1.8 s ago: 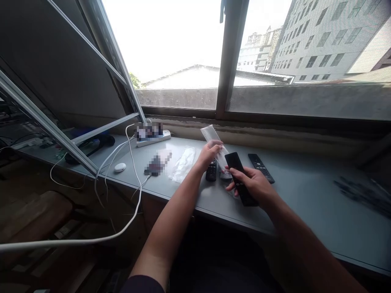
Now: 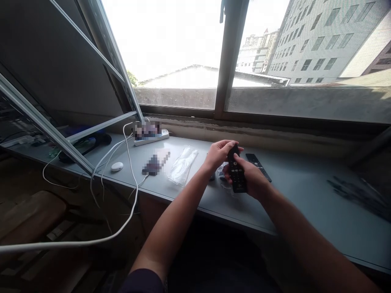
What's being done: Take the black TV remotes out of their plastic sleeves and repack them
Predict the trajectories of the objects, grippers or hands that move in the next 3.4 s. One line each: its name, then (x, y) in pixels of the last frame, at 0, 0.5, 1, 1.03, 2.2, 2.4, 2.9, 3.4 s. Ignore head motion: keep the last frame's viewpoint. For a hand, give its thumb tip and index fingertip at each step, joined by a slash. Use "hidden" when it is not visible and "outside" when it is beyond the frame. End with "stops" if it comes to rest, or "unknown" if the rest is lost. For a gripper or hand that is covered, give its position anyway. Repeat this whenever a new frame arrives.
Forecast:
black TV remote: (236, 168) (237, 153) (234, 156) (234, 156) (237, 155) (236, 156) (235, 153) (233, 155)
left hand: (236, 141)/(238, 144) (220, 136)/(228, 141) (221, 142)/(225, 145) (220, 142)/(224, 146) (219, 143)/(221, 151) (220, 143)/(222, 151) (218, 142)/(221, 150) (221, 143)/(223, 151)
right hand: (232, 153)/(225, 160) (238, 145)/(230, 149) (236, 150)/(225, 146) (236, 150)/(225, 146) (237, 151)/(229, 147) (237, 150)/(228, 149) (237, 150)/(232, 148) (233, 155)/(230, 148)

